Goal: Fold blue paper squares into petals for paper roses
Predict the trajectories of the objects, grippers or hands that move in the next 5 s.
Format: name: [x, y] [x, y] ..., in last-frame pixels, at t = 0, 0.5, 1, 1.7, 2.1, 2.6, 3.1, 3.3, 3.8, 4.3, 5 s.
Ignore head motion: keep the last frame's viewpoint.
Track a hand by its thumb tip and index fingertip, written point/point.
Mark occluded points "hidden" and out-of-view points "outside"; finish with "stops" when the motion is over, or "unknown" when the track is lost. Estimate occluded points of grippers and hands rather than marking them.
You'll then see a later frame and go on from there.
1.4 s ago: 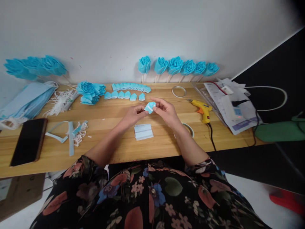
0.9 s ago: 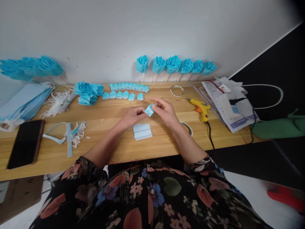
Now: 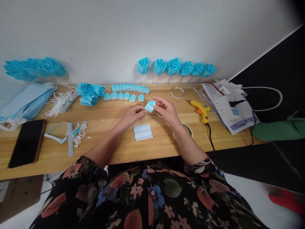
folded blue paper petal: [150, 106] [149, 108] [149, 109] [150, 108] [149, 107] [147, 111] [148, 110] [153, 100] [150, 98] stops
white-handled scissors: [188, 130] [188, 130] [188, 130] [188, 130] [188, 130] [188, 130] [188, 130] [188, 130] [188, 130] [179, 127] [199, 129]
left hand: [148, 111]/[146, 114] [148, 113]/[144, 115] [147, 113]/[144, 115] [148, 113]/[144, 115] [148, 111]/[145, 114] [145, 111]/[143, 113] [144, 109]/[144, 111] [141, 104]/[143, 106] [140, 106]/[142, 107] [142, 108]/[143, 110] [159, 114]/[162, 115]
right hand: [153, 106]/[151, 99] [151, 110]/[148, 99] [154, 106]/[151, 99] [155, 103]/[152, 97] [150, 110]/[147, 100] [148, 114]/[144, 104] [151, 109]/[147, 102] [155, 100]/[154, 93] [172, 99]/[168, 94] [177, 128]/[176, 120] [193, 125]/[194, 117]

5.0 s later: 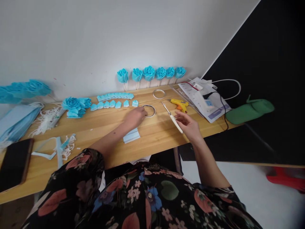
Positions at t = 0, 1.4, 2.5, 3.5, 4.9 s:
white-handled scissors: [175, 122] [169, 123] stops
thin tape ring: [149, 111] [154, 105] stops
light blue paper square: [132, 135] [132, 128] [136, 108] [136, 111] [133, 115]
stack of light blue paper squares: hidden hidden [132, 128] [137, 133] [137, 133]
left hand: [145, 116]/[148, 116] [131, 120]/[133, 115] [132, 120]/[132, 121] [130, 119]/[131, 115] [129, 116]/[129, 110]
right hand: [174, 120]/[174, 113] [135, 124]/[136, 123] [141, 104]/[142, 106] [139, 107]/[139, 103] [135, 112]/[135, 109]

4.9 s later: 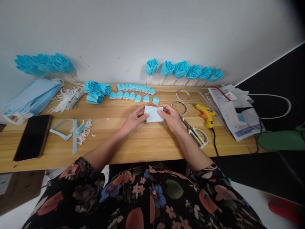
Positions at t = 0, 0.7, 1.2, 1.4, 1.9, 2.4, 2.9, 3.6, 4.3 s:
light blue paper square: [153, 114] [151, 110] [151, 111] [150, 113] [152, 114] [154, 113] [145, 110] [148, 111] [150, 111]
left hand: [150, 115]/[149, 107] [149, 112]/[148, 111] [150, 112]/[151, 111] [150, 114]/[148, 111] [149, 114]/[148, 108] [151, 113]/[150, 108] [145, 109]/[143, 110] [152, 116]/[148, 113] [145, 114]/[144, 109]
right hand: [157, 111]/[157, 107] [156, 110]/[155, 114] [156, 110]/[155, 112] [154, 113]/[153, 110] [157, 110]/[158, 114] [158, 110]/[157, 113] [158, 111]/[155, 105] [155, 113]/[154, 114] [153, 116]/[151, 105]

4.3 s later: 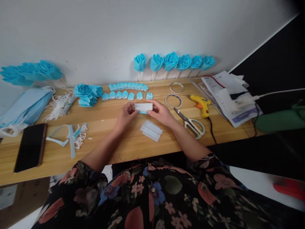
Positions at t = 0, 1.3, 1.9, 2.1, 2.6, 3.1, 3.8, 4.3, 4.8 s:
light blue paper square: [143, 108] [143, 111] [141, 104] [141, 102] [138, 105] stops
left hand: [139, 111]/[138, 107] [139, 115]/[143, 104] [139, 107]/[134, 96] [140, 106]/[139, 104] [139, 106]/[138, 110] [140, 108]/[139, 110] [140, 108]/[140, 107] [142, 110]/[142, 108] [143, 110]/[141, 105]
right hand: [147, 112]/[144, 101] [155, 115]/[154, 103] [144, 109]/[142, 93] [144, 107]/[143, 92] [145, 109]/[143, 96] [147, 111]/[140, 110] [143, 113]/[141, 114] [144, 110]/[145, 110] [144, 111]/[142, 100]

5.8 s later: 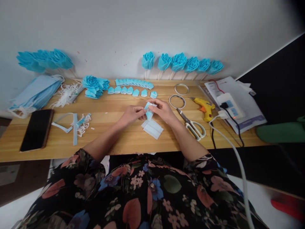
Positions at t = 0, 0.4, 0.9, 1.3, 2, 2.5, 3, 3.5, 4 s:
right hand: [148, 107]/[147, 102] [149, 109]/[148, 108] [153, 105]/[147, 104] [148, 109]/[148, 108] [153, 108]/[149, 109] [154, 104]/[148, 101] [146, 109]/[147, 109] [147, 108]/[152, 111] [147, 107]/[152, 110]

